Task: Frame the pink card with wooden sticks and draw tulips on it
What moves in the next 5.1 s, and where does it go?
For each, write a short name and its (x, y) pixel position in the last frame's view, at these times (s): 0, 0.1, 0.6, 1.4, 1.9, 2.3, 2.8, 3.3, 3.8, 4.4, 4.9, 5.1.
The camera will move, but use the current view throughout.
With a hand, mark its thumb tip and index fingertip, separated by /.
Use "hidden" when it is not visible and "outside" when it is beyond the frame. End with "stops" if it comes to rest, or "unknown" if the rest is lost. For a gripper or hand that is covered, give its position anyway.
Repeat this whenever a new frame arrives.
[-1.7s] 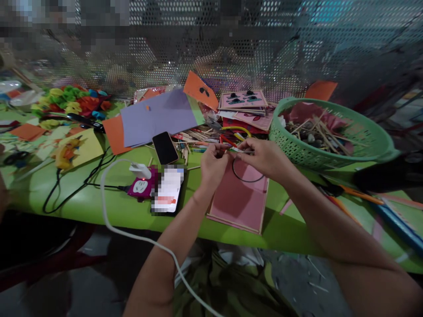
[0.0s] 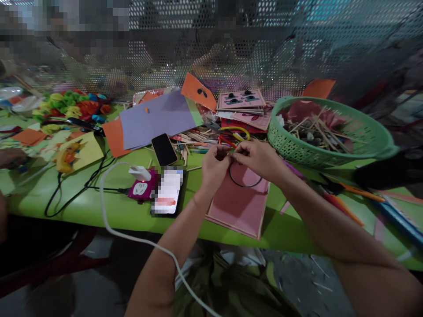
pink card framed with wooden sticks: (239, 199) (239, 199) (239, 199) (239, 199) (239, 199) (239, 199) (239, 199) (243, 174) (251, 176) (263, 179) (264, 188) (268, 193)
thin roll of double-sided tape: (246, 171) (246, 170) (253, 165) (284, 156) (285, 154) (285, 153) (284, 153) (286, 153) (295, 153) (302, 154) (295, 156) (292, 157)
white tape backing strip: hidden hidden (231, 151) (237, 143) (236, 140) (237, 140) (237, 139) (238, 140) (244, 139) (256, 140) hidden hidden
left hand: (230, 157)/(229, 151) (229, 156)/(227, 149) (223, 151)/(220, 145) (213, 144)/(208, 137) (211, 141)/(205, 135) (213, 140)/(207, 135) (212, 140)/(205, 135) (210, 145)/(214, 138) (221, 143)/(222, 141) (242, 143)/(248, 148) (258, 146)/(259, 153) (256, 147)/(257, 154)
right hand: (233, 155)/(234, 159) (233, 157)/(232, 159) (238, 158)/(236, 151) (259, 143)/(266, 150) (260, 141)/(261, 143) (257, 140)/(261, 141) (258, 140)/(261, 143) (258, 139)/(264, 143) (264, 137)/(270, 143) (268, 140)/(275, 147) (269, 143)/(266, 147) (266, 142)/(265, 147)

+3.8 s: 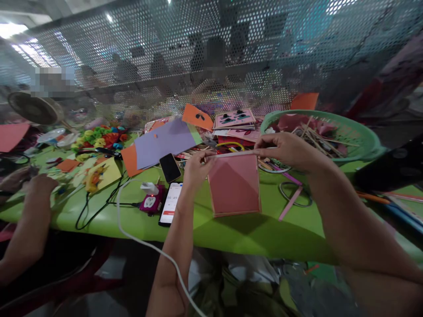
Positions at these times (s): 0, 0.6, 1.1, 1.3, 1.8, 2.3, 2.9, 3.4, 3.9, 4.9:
pink card framed with wooden sticks: (234, 184) (238, 185) (241, 193) (246, 197) (248, 205) (248, 207) (247, 202) (247, 204) (237, 198) (237, 192)
thin roll of double-sided tape: (274, 163) (278, 164) (277, 165) (275, 166) (254, 159) (247, 162) stops
white tape backing strip: (233, 154) (243, 154) hidden hidden hidden hidden hidden hidden hidden hidden
left hand: (216, 159)/(217, 157) (232, 158)/(238, 161) (247, 159)/(249, 164) (245, 160)/(248, 165) (249, 166)/(243, 170) (239, 169)/(237, 171) (236, 164)/(235, 168) (239, 166)/(239, 169) (226, 162)/(226, 166) (219, 159)/(219, 163)
right hand: (247, 152)/(256, 156) (250, 154)/(259, 159) (254, 155)/(254, 159) (252, 155)/(253, 159) (248, 159)/(242, 159) (243, 162)/(238, 161) (292, 164)/(284, 162) (340, 202)/(337, 192) (280, 176)/(273, 171) (231, 155)/(231, 142)

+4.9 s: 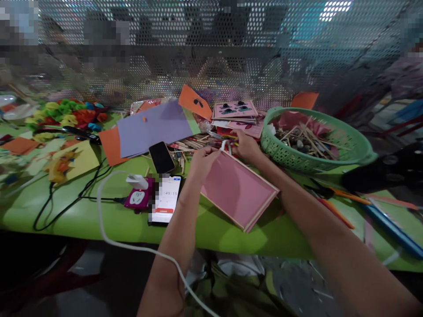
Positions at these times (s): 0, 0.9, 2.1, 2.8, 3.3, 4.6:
pink card framed with wooden sticks: (238, 189) (237, 182) (238, 189) (240, 189) (241, 189) (231, 183)
red-handled scissors: (226, 137) (264, 167) (250, 166) (249, 164) (250, 163) (235, 146)
left hand: (221, 152)/(220, 157) (216, 151)/(216, 154) (217, 157)/(220, 161) (220, 156)/(221, 162) (221, 156)/(224, 162) (210, 152)/(211, 158)
right hand: (229, 148)/(230, 135) (266, 176)/(254, 156) (256, 175)/(245, 160) (255, 171)/(245, 161) (257, 171)/(247, 162) (242, 153)/(236, 143)

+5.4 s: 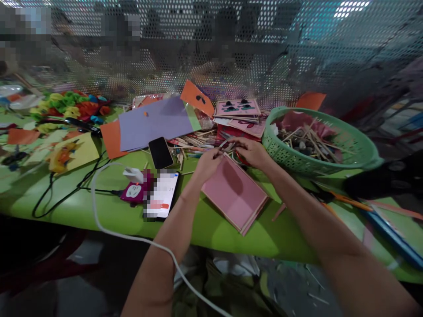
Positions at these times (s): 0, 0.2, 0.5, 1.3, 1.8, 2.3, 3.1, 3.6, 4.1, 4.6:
pink card framed with wooden sticks: (235, 193) (234, 190) (239, 195) (240, 198) (240, 186) (245, 190) (250, 189) (250, 191) stops
left hand: (222, 156)/(224, 160) (221, 154)/(221, 159) (228, 155)/(226, 161) (226, 160)/(224, 167) (223, 156)/(219, 160) (225, 156)/(223, 160) (236, 156)/(234, 156) (239, 160)/(236, 160) (239, 163)/(235, 161) (241, 165)/(235, 163)
right hand: (235, 150)/(225, 143) (238, 149)/(227, 143) (233, 150)/(230, 154) (231, 156)/(239, 160) (240, 150)/(239, 149) (238, 156)/(238, 161) (238, 153)/(237, 155) (237, 155)/(236, 157) (239, 156)/(236, 160) (238, 157)/(236, 160)

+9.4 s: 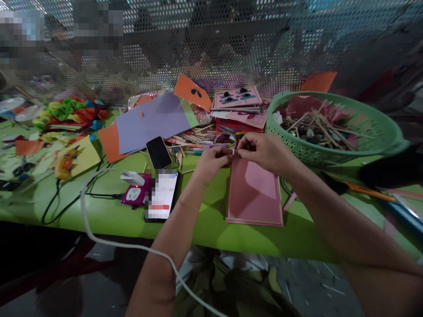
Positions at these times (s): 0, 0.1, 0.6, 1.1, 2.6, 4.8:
pink card framed with wooden sticks: (254, 190) (254, 190) (252, 187) (253, 187) (239, 174) (231, 174)
left hand: (244, 157)/(234, 156) (244, 158)/(233, 156) (241, 156)/(235, 153) (240, 156)/(235, 152) (219, 146)/(212, 147) (214, 149)/(210, 145)

